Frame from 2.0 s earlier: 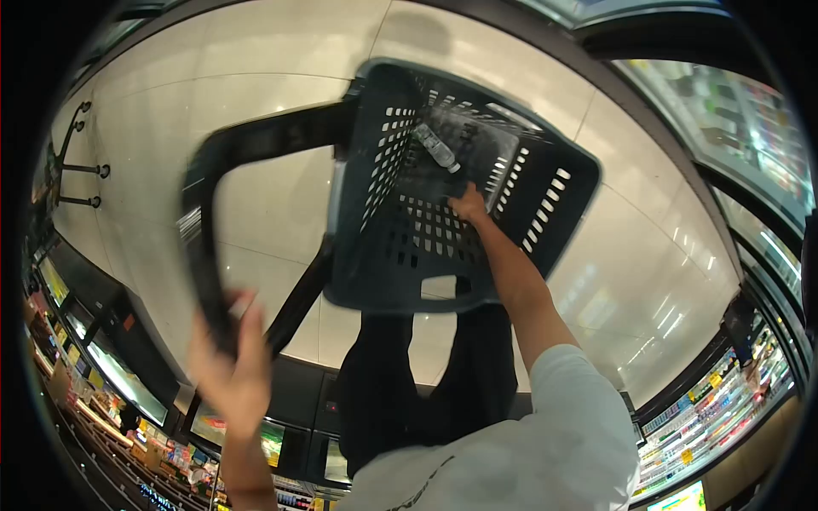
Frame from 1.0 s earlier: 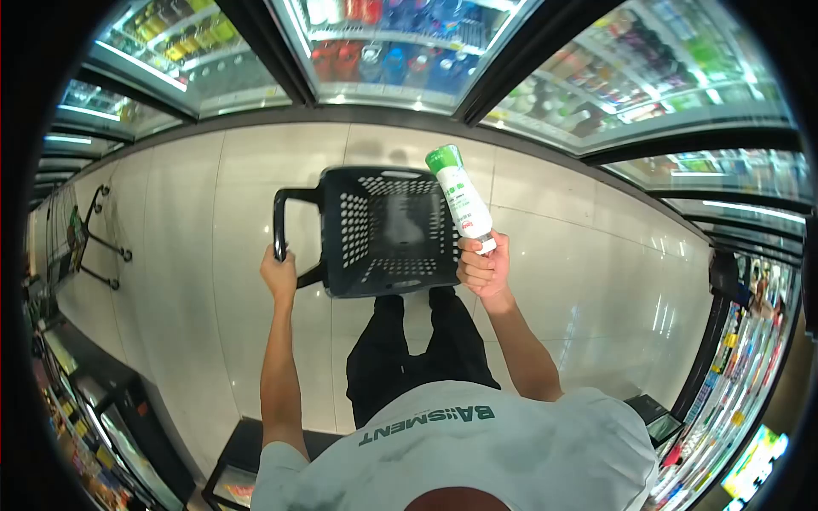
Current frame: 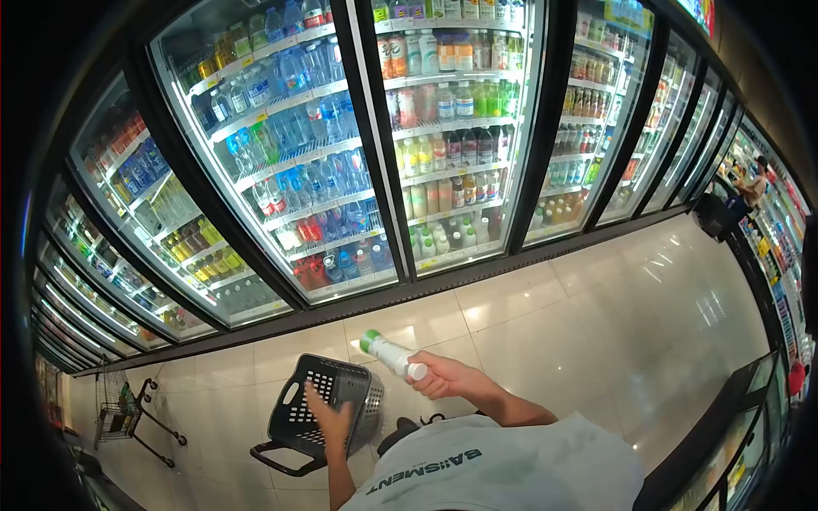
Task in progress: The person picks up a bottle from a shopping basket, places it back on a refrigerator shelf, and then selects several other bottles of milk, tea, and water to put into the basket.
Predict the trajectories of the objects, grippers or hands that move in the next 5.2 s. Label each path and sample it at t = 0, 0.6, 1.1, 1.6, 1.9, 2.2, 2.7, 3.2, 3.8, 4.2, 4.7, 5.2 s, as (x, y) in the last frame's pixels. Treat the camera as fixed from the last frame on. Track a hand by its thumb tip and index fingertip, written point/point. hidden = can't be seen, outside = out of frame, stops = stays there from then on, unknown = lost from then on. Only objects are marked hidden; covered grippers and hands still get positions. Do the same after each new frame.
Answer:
white bottle with green base: (392, 355) (442, 361) (495, 329) (443, 346) (516, 318) (543, 309) (528, 335) (514, 201) (518, 181) (550, 189) (619, 125) (589, 83)
black-framed glass fridge door: (591, 121) (591, 121) (591, 121) (591, 121) (591, 121) (591, 121) (591, 121) (591, 121) (591, 120) (602, 119) (655, 128) (663, 143)
left hand: (343, 407)/(308, 389) (452, 380)/(440, 367) (445, 350)/(453, 338) (405, 334)/(429, 325) (391, 340)/(415, 334) (413, 326)/(435, 319) (497, 329)/(497, 330) (502, 225)/(487, 212) (501, 207)/(491, 200) (526, 211)/(511, 204) (586, 158)/(573, 141) (571, 102)/(566, 88)
right hand: (412, 360)/(413, 380) (492, 344)/(488, 376) (499, 334)/(487, 341) (455, 367)/(455, 363) (504, 323)/(493, 333) (508, 344)/(506, 344) (512, 363)/(510, 365) (569, 209)/(564, 203) (551, 89)/(567, 87) (573, 101)/(584, 99) (641, 154)/(655, 150) (673, 192)/(687, 191)

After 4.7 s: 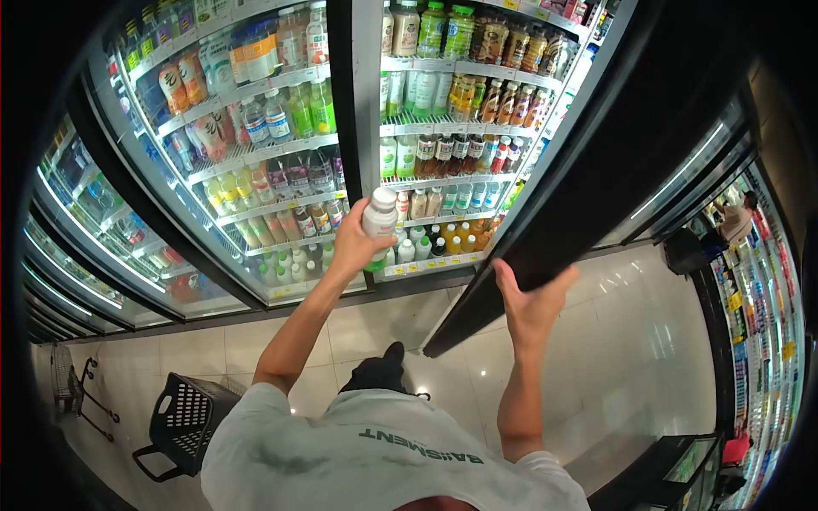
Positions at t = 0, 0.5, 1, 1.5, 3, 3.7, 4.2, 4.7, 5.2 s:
white bottle with green base: (378, 225) (446, 94) stops
black-framed glass fridge door: (588, 185) (618, 215) (606, 187) (600, 167) (450, 161) stops
left hand: (393, 238)/(378, 201) (454, 103)/(446, 79) (456, 98)/(438, 83) (392, 294)/(390, 288) unknown
right hand: (500, 263)/(554, 252) (574, 335)/(617, 326) (552, 309)/(583, 306) (503, 281)/(562, 261) (100, 402)/(89, 387) (151, 264)/(133, 232) (226, 238)/(207, 201) (56, 340)/(45, 309) (227, 329)/(234, 329)

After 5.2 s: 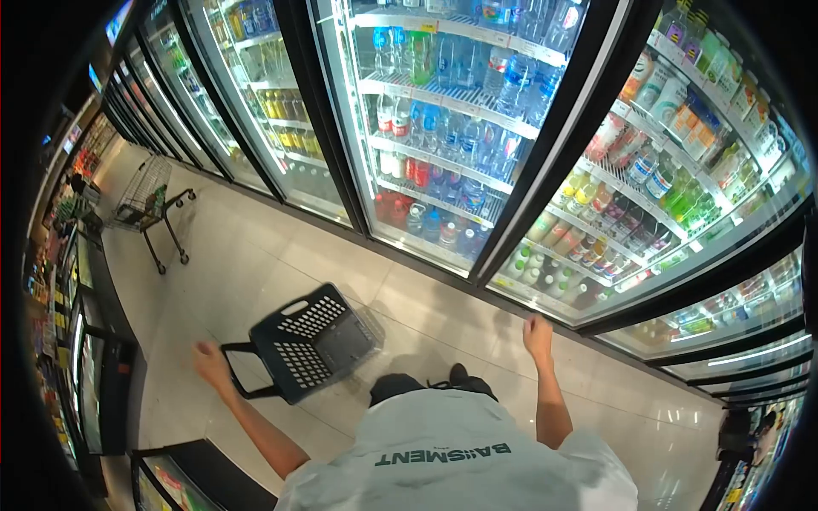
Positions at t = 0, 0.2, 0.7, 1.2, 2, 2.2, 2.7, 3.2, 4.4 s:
dark plastic shopping basket: (314, 342) (313, 344) (311, 341) (333, 342) (384, 341) (394, 340) (423, 349) (495, 403) (622, 411)
left hand: (210, 341)/(197, 342) (237, 360)/(217, 370) (236, 371)/(233, 375) (267, 386)/(271, 388) (391, 403)/(392, 396) (419, 411)/(416, 406) (462, 400)/(452, 399) (536, 446)/(528, 445) (640, 442)/(641, 442)
right hand: (528, 323)/(531, 326) (492, 433)/(497, 435) (468, 455)/(470, 458) (474, 466)/(472, 465) (615, 500)/(613, 495) unknown

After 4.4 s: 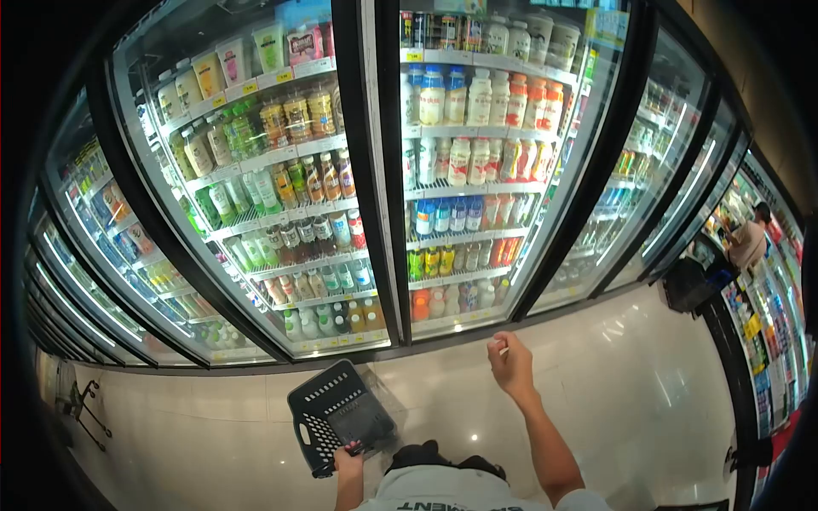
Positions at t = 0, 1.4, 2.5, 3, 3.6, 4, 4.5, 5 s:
dark plastic shopping basket: (341, 416) (322, 440) (329, 436) stops
black-framed glass fridge door: (492, 172) (458, 215) (616, 227) (641, 243) (646, 259) (640, 238) (594, 297) (561, 314)
white-capped cream drink bottle: (479, 98) (479, 98) (479, 98) (479, 98) (481, 96) (496, 105) (363, 402) (332, 440)
left hand: (343, 447)/(343, 446) (315, 494)/(317, 496) (346, 383)/(327, 373) (499, 136)/(480, 116) (491, 86)/(476, 74) (508, 112)/(496, 84) (365, 398)/(351, 381) (332, 442)/(320, 444)
right hand: (491, 345)/(497, 337) (388, 153)/(409, 151) (613, 330)/(596, 310) (652, 360)/(637, 347) (628, 397)/(632, 404) (660, 368)/(641, 356) (652, 343)/(645, 330) (617, 320)/(635, 312)

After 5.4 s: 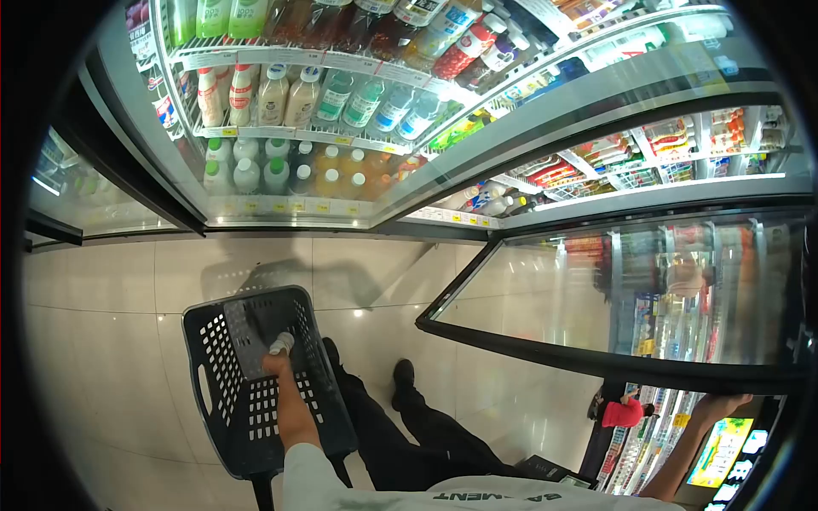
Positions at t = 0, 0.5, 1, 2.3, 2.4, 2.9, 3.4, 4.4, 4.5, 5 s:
black-framed glass fridge door: (626, 294) (670, 295) (771, 341) (746, 324) (743, 317) (734, 314) (745, 348) (618, 315) (620, 317) (673, 311)
white-capped cream drink bottle: (280, 346) (265, 339) (259, 352) stops
blue-capped milk drink bottle: (724, 60) (724, 60) (724, 60) (724, 60) (722, 57) (734, 71) (674, 249) (293, 378) (296, 367) (273, 345)
left hand: (281, 352)/(272, 353) (262, 341)/(254, 345) (325, 428)/(326, 427) (737, 86)/(736, 56) unknown
right hand: (747, 390)/(748, 375) (749, 380)/(745, 360) (742, 395)/(741, 376) (710, 415)/(701, 401) (705, 414)/(698, 403) (695, 418)/(691, 405) (713, 420)/(707, 395) (723, 405)/(713, 391) (725, 409)/(717, 396) (729, 405)/(726, 386)

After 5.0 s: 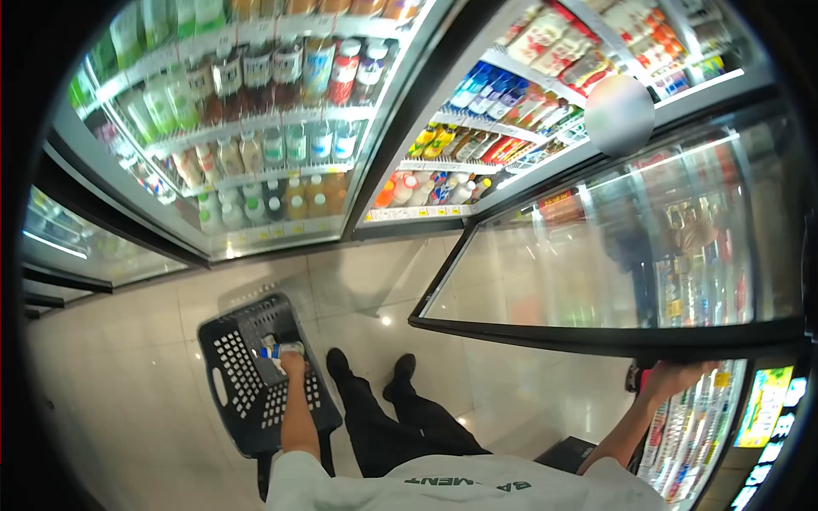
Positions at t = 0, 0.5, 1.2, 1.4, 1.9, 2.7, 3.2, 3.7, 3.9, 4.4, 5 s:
black-framed glass fridge door: (613, 255) (730, 273) (724, 280) (704, 258) (672, 237) (725, 277) (635, 288) (603, 271) (607, 246) (649, 247) (728, 297)
blue-capped milk drink bottle: (281, 351) (293, 362) stops
green-capped white bottle: (497, 10) (497, 10) (497, 10) (497, 10) (476, 4) (433, 333) (281, 421) (294, 377) (292, 355) (288, 354) (314, 377)
left hand: (295, 354)/(297, 355) (323, 403)/(324, 409) (461, 231)/(449, 226) (524, 95)/(510, 75) (500, 3)/outside (448, 328)/(405, 292) (279, 412)/(249, 418) (294, 367)/(273, 368) (296, 361)/(278, 364) (291, 371)/(297, 373) (312, 405)/(313, 407)
right hand: (714, 361)/(710, 337) (709, 371)/(699, 331) (699, 376)/(687, 354) (694, 381)/(686, 358) (651, 384)/(659, 379) (702, 376)/(688, 356) (699, 363)/(690, 347) (711, 355)/(705, 343) (716, 352)/(711, 337) (710, 339)/(689, 304) (708, 377)/(698, 336)

